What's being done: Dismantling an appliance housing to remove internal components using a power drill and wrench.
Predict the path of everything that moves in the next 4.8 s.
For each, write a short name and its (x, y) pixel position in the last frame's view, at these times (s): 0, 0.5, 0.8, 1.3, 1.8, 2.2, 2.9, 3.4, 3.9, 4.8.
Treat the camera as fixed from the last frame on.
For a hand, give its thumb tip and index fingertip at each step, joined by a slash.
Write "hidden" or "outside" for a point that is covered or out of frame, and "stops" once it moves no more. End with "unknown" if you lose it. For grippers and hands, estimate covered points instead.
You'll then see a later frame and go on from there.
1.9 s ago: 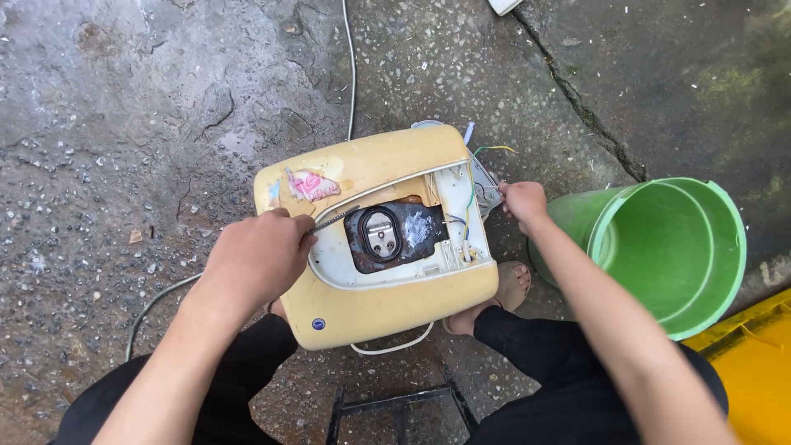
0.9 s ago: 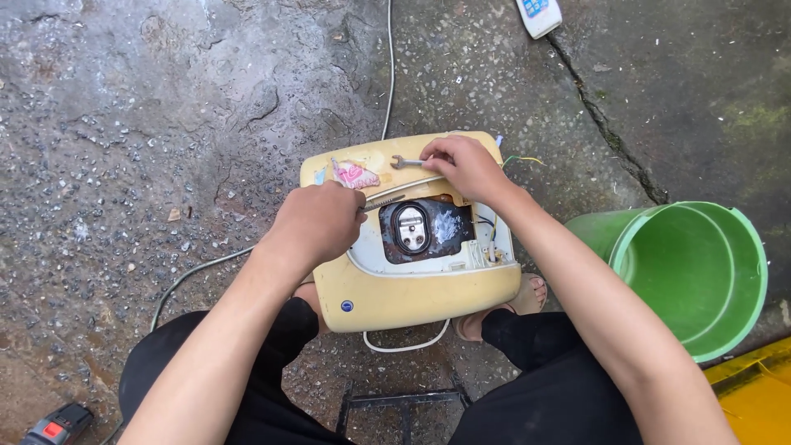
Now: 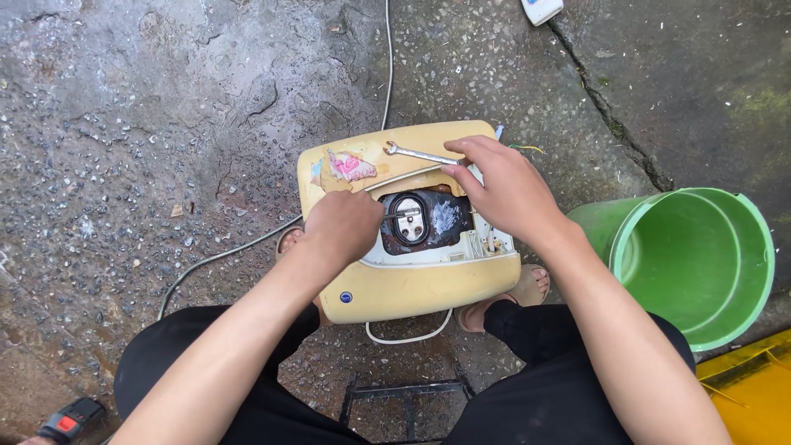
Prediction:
grey-handled screwdriver: (387, 216) (388, 215) (369, 177) (365, 169) (388, 208) (371, 154) (570, 133) (576, 202) (539, 191) (538, 186)
left hand: (363, 216)/(360, 227) (366, 207)/(363, 217) (364, 213)/(372, 176) (413, 180)/(403, 196) (413, 202)/(408, 217) (419, 151)/(416, 174) (404, 164)/(388, 106) (326, 144)/(312, 112) (333, 131)/(326, 99) (353, 167)/(336, 158)
right hand: (454, 163)/(447, 143) (396, 226)/(394, 222) (397, 202)/(389, 200) (386, 207)/(384, 190) (448, 158)/(444, 137) (434, 192)/(423, 163) (522, 179)/(512, 172) (551, 227)/(550, 224) (529, 219)/(526, 223) (535, 188)/(542, 176)

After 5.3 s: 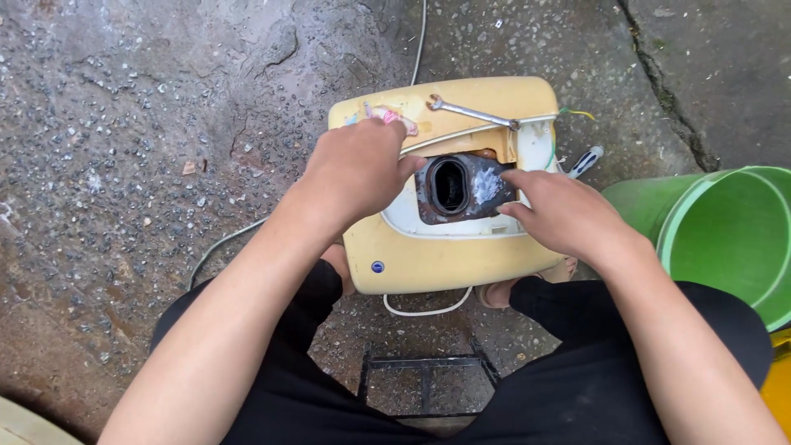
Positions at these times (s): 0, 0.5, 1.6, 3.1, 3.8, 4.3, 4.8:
left hand: (412, 155)/(394, 139) (409, 157)/(393, 138) (422, 180)/(425, 166) (457, 180)/(452, 178) (472, 144)/(459, 167) (457, 178)/(441, 167) (427, 147)/(434, 110)
right hand: (517, 205)/(512, 182) (496, 219)/(491, 203) (507, 212)/(495, 197) (550, 119)/(546, 106) (590, 111)/(589, 108) (550, 132)/(549, 116) (484, 158)/(488, 132)

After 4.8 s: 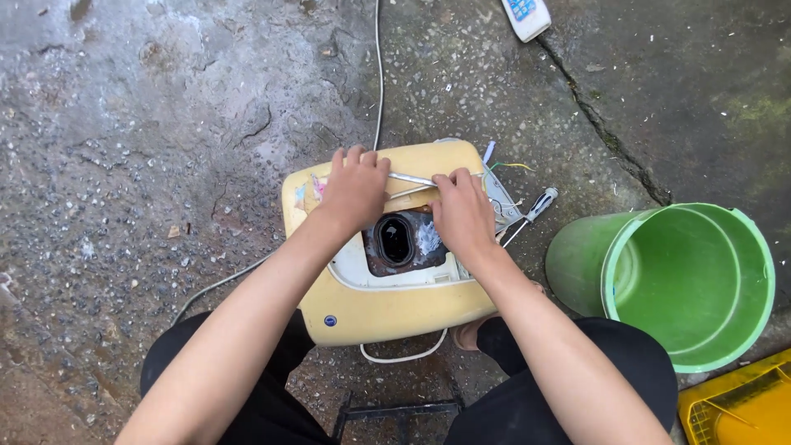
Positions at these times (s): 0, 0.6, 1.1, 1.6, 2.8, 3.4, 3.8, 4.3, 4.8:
small silver wrench: (410, 179) (490, 129) (520, 217) (514, 205) hidden hidden hidden hidden hidden
left hand: (383, 199)/(387, 165) (366, 218)/(353, 184) (381, 232)/(370, 199) (349, 258)/(355, 261) (346, 254)/(344, 237) (358, 258)/(354, 239) (363, 250)/(364, 237) (369, 251)/(372, 243) (373, 246)/(363, 246)
right hand: (434, 206)/(437, 182) (518, 155)/(517, 147) (528, 234)/(527, 235) (530, 204)/(539, 201) (414, 254)/(419, 229) (429, 246)/(437, 222) (451, 225)/(460, 200) (463, 227)/(465, 203) (484, 222)/(481, 201)

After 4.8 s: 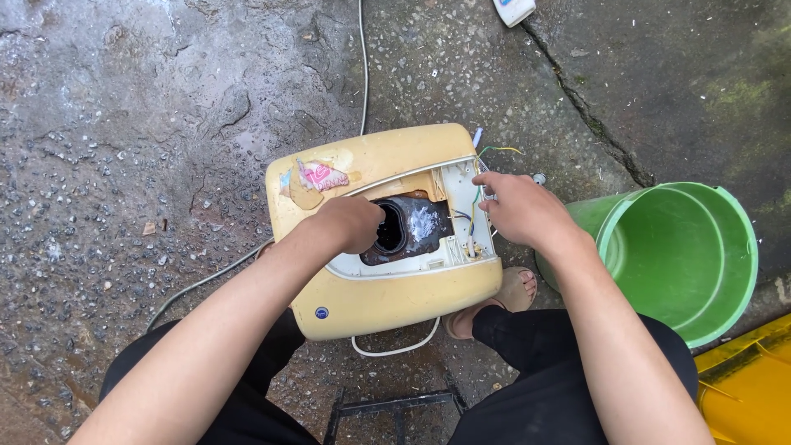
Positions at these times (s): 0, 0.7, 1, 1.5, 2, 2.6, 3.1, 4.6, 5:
left hand: (371, 234)/(361, 234) (371, 234)/(363, 229) (371, 237)/(371, 224) (377, 240)/(380, 219) (377, 259)/(380, 236) (371, 252)/(376, 230) (362, 262)/(370, 240) (371, 274)/(381, 240) (366, 289)/(371, 246)
right hand: (489, 204)/(484, 183) (500, 210)/(483, 204) (501, 213)/(483, 203) (460, 263)/(449, 247) (454, 289)/(455, 266) (450, 293)/(456, 268) (438, 291)/(450, 277) (430, 318)/(442, 296) (432, 335)/(441, 285)

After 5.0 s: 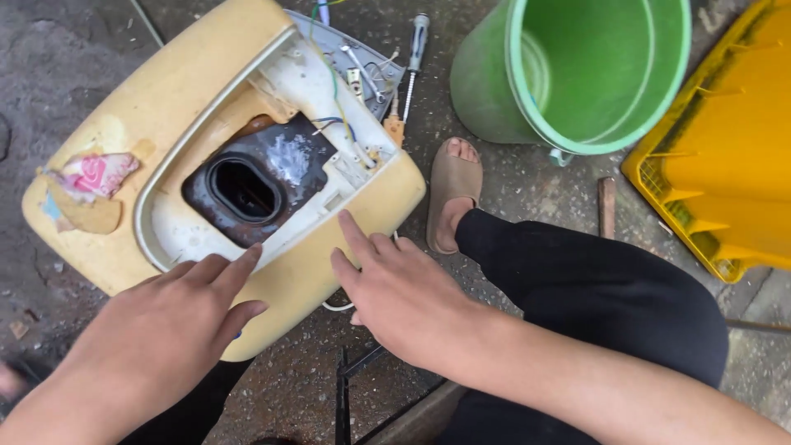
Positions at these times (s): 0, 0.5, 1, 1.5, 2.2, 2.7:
left hand: (254, 309)/(239, 250) (234, 257)/(230, 228) (247, 261)/(230, 216) (195, 241)/(218, 234) outside outside
right hand: (366, 315)/(345, 252) (353, 338)/(346, 298) (332, 370)/(320, 349) (347, 370)/(306, 320) (238, 389)/(199, 330) (120, 350)/(111, 293)

